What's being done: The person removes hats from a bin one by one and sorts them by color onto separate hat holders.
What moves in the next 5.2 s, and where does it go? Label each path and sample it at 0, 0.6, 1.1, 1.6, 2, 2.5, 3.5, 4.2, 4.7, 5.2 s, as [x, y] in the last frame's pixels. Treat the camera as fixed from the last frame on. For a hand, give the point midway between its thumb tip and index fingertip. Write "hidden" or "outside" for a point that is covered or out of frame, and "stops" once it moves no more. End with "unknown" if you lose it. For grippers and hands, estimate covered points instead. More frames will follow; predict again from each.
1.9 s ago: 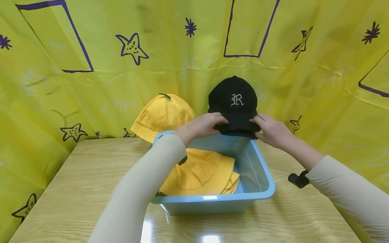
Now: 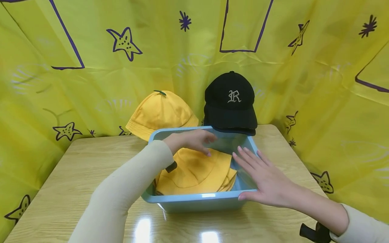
yellow bucket hat with green sprout: [194, 171] [194, 171] [201, 173] [203, 172] [199, 170] [195, 168] [189, 142] [197, 129] [193, 139] [192, 135]
left hand: [217, 148] [218, 158] [227, 163] [227, 160] [215, 157] [202, 150] [194, 117] [195, 104] [188, 113] [174, 116]
right hand: [238, 175] [238, 176] [238, 177] [239, 177] [239, 175] [238, 176] [240, 146] [228, 147] [233, 151] [225, 135]

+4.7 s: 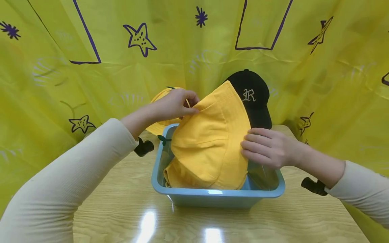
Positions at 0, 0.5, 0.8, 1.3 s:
yellow bucket hat with green sprout: [211, 138] [209, 135] [207, 130] [199, 112]
left hand: [202, 111] [188, 114] [172, 115] [167, 136]
right hand: [249, 151] [241, 135] [242, 114] [243, 79]

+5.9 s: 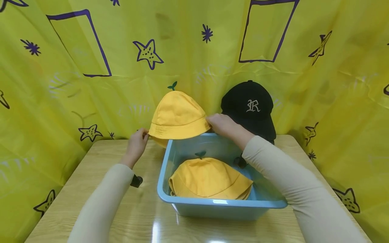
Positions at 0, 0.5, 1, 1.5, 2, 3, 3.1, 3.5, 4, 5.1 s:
yellow bucket hat with green sprout: [208, 179] [208, 179] [208, 179] [208, 179] [208, 179] [208, 179] [208, 179] [208, 179] [216, 183] [219, 177]
left hand: [151, 134] [153, 131] [164, 125] [192, 124] [218, 128] [246, 156] [246, 158] [240, 166] [233, 174] [230, 164]
right hand: [215, 127] [217, 126] [224, 128] [235, 130] [247, 146] [259, 181] stops

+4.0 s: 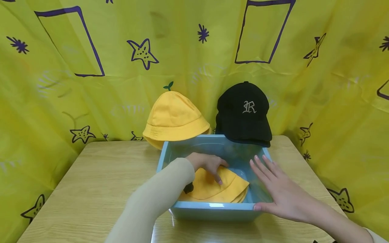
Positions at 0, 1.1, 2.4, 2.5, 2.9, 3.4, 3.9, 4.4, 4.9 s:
yellow bucket hat with green sprout: [213, 186] [216, 180] [227, 146] [226, 144] [225, 142] [222, 137] [217, 137] [210, 126] [203, 107]
left hand: [229, 176] [226, 165] [222, 126] [221, 123] [212, 119] [196, 119] [193, 154] [198, 148] [174, 134]
right hand: [254, 184] [256, 183] [255, 159] [255, 157] [251, 149] [252, 126] [253, 107] [248, 95] [255, 89]

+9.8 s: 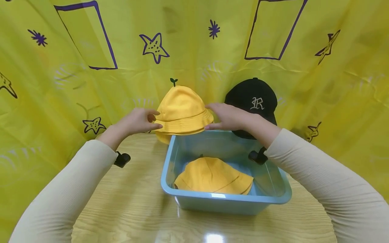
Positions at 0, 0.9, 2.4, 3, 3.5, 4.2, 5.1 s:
yellow bucket hat with green sprout: [213, 176] [213, 176] [213, 176] [213, 176] [220, 177] [218, 174] [220, 157]
left hand: [163, 121] [220, 119] [250, 164] [236, 170] [232, 174] [224, 169] [224, 147]
right hand: [208, 117] [244, 136] [256, 178] [255, 179] [255, 179] [254, 178] [257, 176]

